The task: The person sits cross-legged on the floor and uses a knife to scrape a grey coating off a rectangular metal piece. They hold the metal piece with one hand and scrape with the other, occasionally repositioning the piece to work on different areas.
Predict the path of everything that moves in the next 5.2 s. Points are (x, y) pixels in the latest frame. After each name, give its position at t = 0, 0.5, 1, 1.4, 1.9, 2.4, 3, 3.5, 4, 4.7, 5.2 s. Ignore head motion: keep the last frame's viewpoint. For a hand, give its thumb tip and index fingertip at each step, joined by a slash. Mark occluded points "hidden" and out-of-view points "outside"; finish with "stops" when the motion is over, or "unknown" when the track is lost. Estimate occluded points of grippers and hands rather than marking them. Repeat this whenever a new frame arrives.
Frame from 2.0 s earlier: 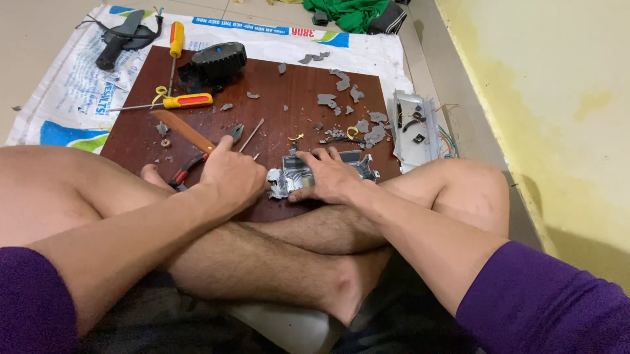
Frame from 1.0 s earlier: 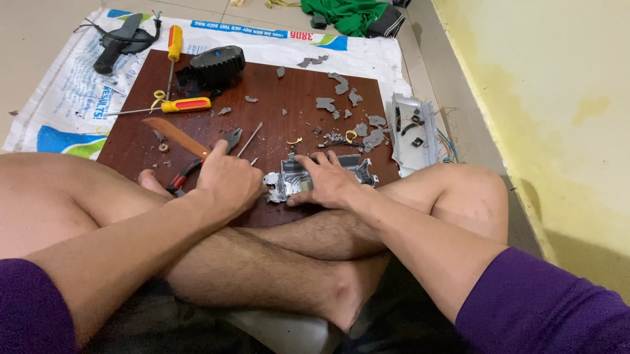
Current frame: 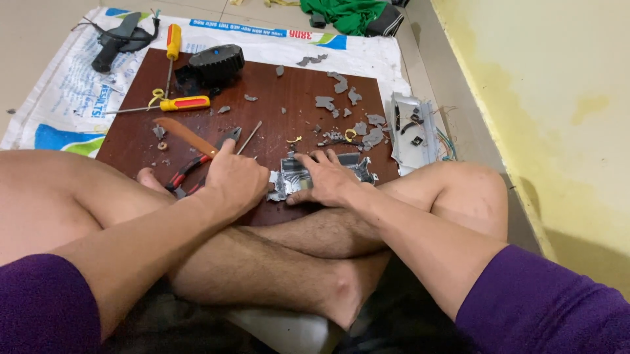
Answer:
knife with wooden handle: (211, 150) (220, 148) (216, 148) (215, 148) (219, 149) (214, 149) (217, 146) (213, 149) (221, 151) (196, 152) (200, 138)
left hand: (253, 179)/(249, 184) (257, 181)/(255, 187) (254, 177)/(250, 183) (253, 178)/(251, 184) (254, 181)/(255, 187) (253, 176)/(251, 184) (250, 177)/(250, 185) (254, 176)/(252, 183) (255, 181)/(254, 188) (262, 175)/(245, 175) (258, 172)/(242, 169)

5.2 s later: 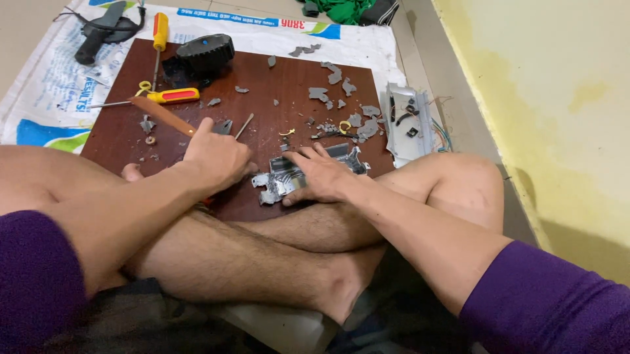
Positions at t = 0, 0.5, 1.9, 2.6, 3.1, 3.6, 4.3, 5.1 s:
knife with wooden handle: (192, 133) (201, 133) (212, 135) (217, 128) (168, 151) (195, 162) (194, 165) (217, 173)
rectangular metal piece with grey coating: (311, 170) (310, 170) (310, 173) (310, 173) (314, 175) (317, 158) (308, 158) (342, 134)
left hand: (252, 168)/(235, 165) (243, 160)/(240, 164) (247, 166)/(245, 171) (250, 161)/(249, 166) (230, 151)/(223, 152) (242, 149)/(242, 148) (244, 151)/(248, 151) (250, 155)/(251, 153)
right hand: (280, 203)/(282, 156) (281, 206)/(282, 154) (279, 207)/(281, 158) (278, 206)/(279, 157) (305, 179)/(307, 156) (315, 159)/(325, 152) (325, 163)/(319, 149) (344, 136)/(356, 135)

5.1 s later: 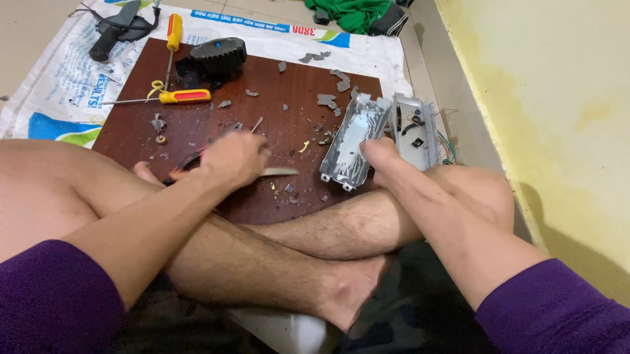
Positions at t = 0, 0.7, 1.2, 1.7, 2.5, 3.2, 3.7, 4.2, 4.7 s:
knife with wooden handle: (231, 173) (252, 181) stops
rectangular metal piece with grey coating: (354, 141) (347, 144) (342, 144) (347, 137) (335, 132) (324, 145) (322, 138) (342, 164) (338, 173)
pliers with red and black handles: (200, 155) (225, 148) (204, 143) (273, 127) (313, 134) (297, 158) (274, 193) (238, 130) (234, 142)
left hand: (263, 156)/(263, 155) (218, 172)/(205, 165) (214, 156)/(190, 152) (255, 139)/(249, 128) (294, 150)/(280, 147) (283, 178)/(269, 174) (283, 178)/(279, 182) (245, 148)/(224, 143) (238, 171)/(228, 138)
right hand: (356, 142)/(368, 142) (350, 140)/(362, 140) (355, 145)/(364, 137) (359, 141)/(369, 133) (345, 132)/(345, 135) (336, 136)/(344, 148) (305, 162)/(336, 116) (338, 187)/(357, 153) (312, 199)/(324, 150)

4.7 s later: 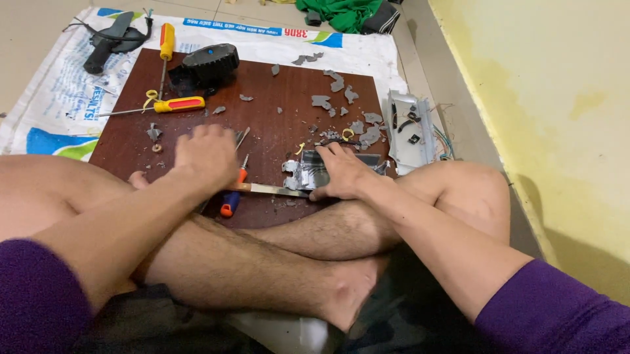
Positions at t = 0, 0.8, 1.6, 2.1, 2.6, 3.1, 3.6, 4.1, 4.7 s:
knife with wooden handle: (248, 187) (220, 163) (232, 160) (219, 150) (207, 166) (207, 160) (213, 167) (218, 176) (223, 176)
rectangular metal piece with grey coating: (333, 171) (333, 173) (332, 178) (331, 181) (320, 181) (334, 180) (339, 144) (318, 128) (327, 130)
pliers with red and black handles: (223, 139) (213, 152) stops
left hand: (234, 174)/(223, 142) (273, 160)/(259, 165) (271, 173)/(264, 177) (256, 166)/(249, 174) (251, 169)/(250, 172) (262, 165)/(262, 170) (274, 170)/(267, 175) (275, 169)/(259, 175) (268, 173)/(266, 182)
right hand: (308, 198)/(319, 150) (311, 206)/(315, 154) (311, 216)/(306, 160) (314, 219)/(301, 162) (287, 165)/(312, 139) (318, 175)/(316, 181) (311, 172)/(326, 173) (308, 174)/(318, 159) (309, 170)/(318, 168)

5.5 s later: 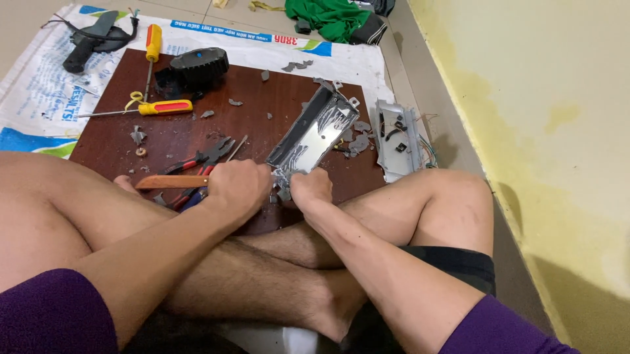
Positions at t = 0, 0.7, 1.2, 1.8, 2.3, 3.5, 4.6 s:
left hand: (248, 182)/(249, 187) (259, 177)/(247, 183) (248, 176)/(246, 184) (266, 178)/(253, 185) (261, 174)/(249, 179) (257, 178)/(249, 181) (262, 173)/(251, 173)

